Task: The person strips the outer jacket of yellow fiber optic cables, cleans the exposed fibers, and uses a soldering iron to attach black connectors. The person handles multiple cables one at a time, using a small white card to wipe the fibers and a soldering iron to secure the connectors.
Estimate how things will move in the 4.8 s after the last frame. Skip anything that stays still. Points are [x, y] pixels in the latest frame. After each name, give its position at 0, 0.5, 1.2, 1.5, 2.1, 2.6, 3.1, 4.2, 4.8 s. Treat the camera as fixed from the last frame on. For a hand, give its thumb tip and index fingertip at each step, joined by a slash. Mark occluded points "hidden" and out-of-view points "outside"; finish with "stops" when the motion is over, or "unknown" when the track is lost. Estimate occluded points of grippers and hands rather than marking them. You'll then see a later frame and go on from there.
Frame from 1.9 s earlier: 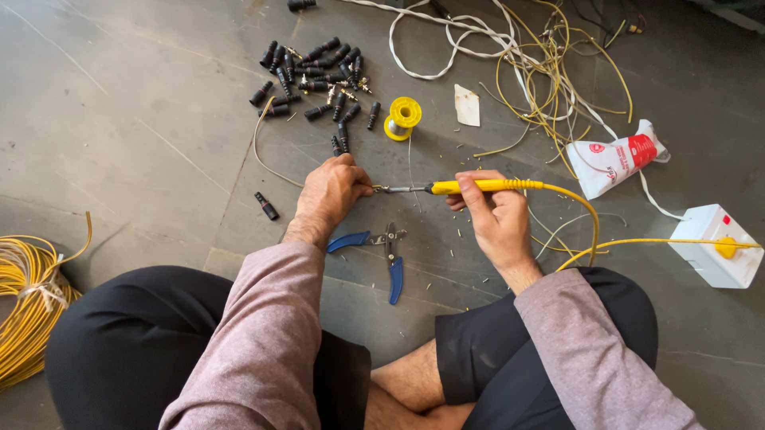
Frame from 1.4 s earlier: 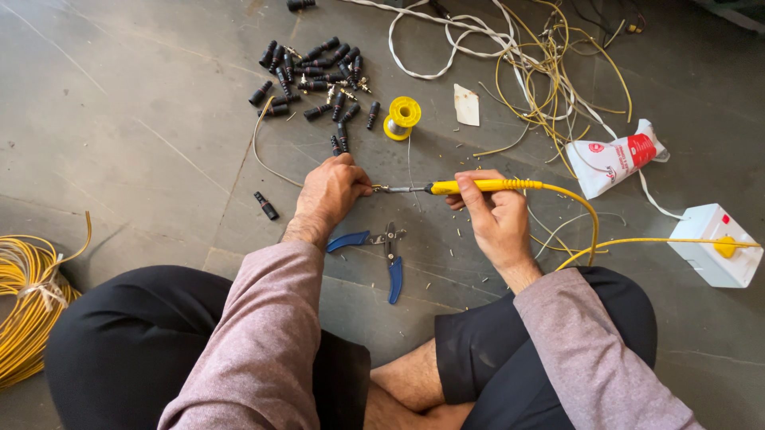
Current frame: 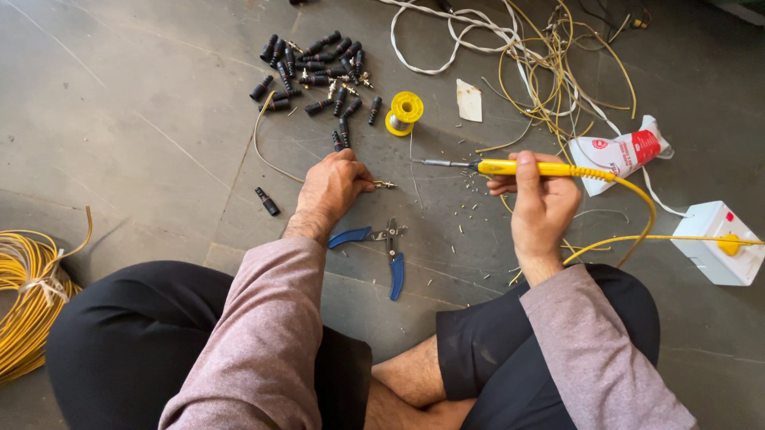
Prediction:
yellow soldering iron: [509, 167] [513, 165] [544, 155] [606, 154] outside [727, 328] [708, 311] stops
short cable with metal connector: [290, 177] [290, 176] [292, 180] [292, 177] [304, 176] [316, 172] [312, 173] [406, 174] [428, 149]
left hand: [372, 186]/[368, 180] [371, 186]/[368, 181] [370, 188]/[367, 183] [368, 183]/[365, 179] [375, 181]/[378, 177] [379, 180]/[379, 171] [372, 185]/[370, 180] [426, 139]/[437, 138] [432, 136]/[447, 144]
right hand: [528, 156]/[515, 159] [533, 153]/[519, 157] [570, 144]/[551, 146] [639, 144]/[607, 148] outside [758, 326]/[730, 322] [736, 323]/[718, 319] [403, 222]/[392, 207] [402, 222]/[402, 221]

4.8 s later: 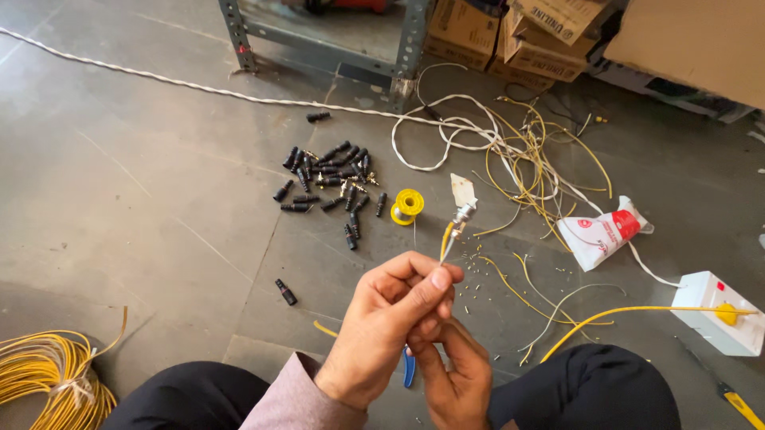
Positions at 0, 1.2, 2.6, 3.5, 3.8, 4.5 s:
short cable with metal connector: [438, 272] [469, 285] [543, 235] hidden hidden hidden
left hand: [443, 274]/[456, 276] [471, 294]/[470, 285] [390, 237]/[410, 245] [400, 247]/[412, 254] [438, 261]/[447, 267] [419, 273]/[415, 270]
right hand: [416, 336]/[416, 334] [488, 317]/[488, 307] [540, 201]/[536, 205] [675, 349]/[643, 317] [627, 334]/[603, 304] [479, 272]/[488, 264]

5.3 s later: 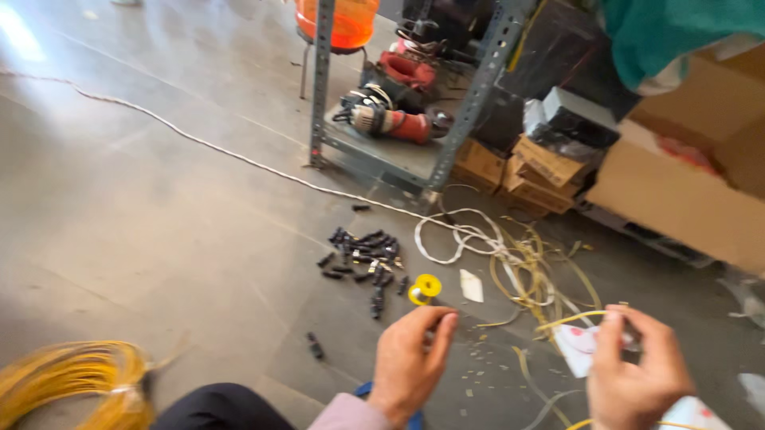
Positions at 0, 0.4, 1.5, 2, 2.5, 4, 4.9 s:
short yellow and grey cable: [588, 315] [479, 348] [466, 378] [462, 373] [475, 362] [456, 358] [458, 357]
left hand: [455, 318]/[452, 312] [491, 331]/[494, 312] [485, 341]/[490, 346] [475, 327]/[480, 333] [471, 327]/[479, 335] [485, 348]/[485, 354] [498, 365]/[491, 360]
right hand: [615, 312]/[621, 312] [490, 339]/[476, 332] [504, 352]/[495, 336] [501, 349]/[495, 342] [503, 356]/[501, 353] [510, 372]/[527, 349] [519, 375]/[517, 375]

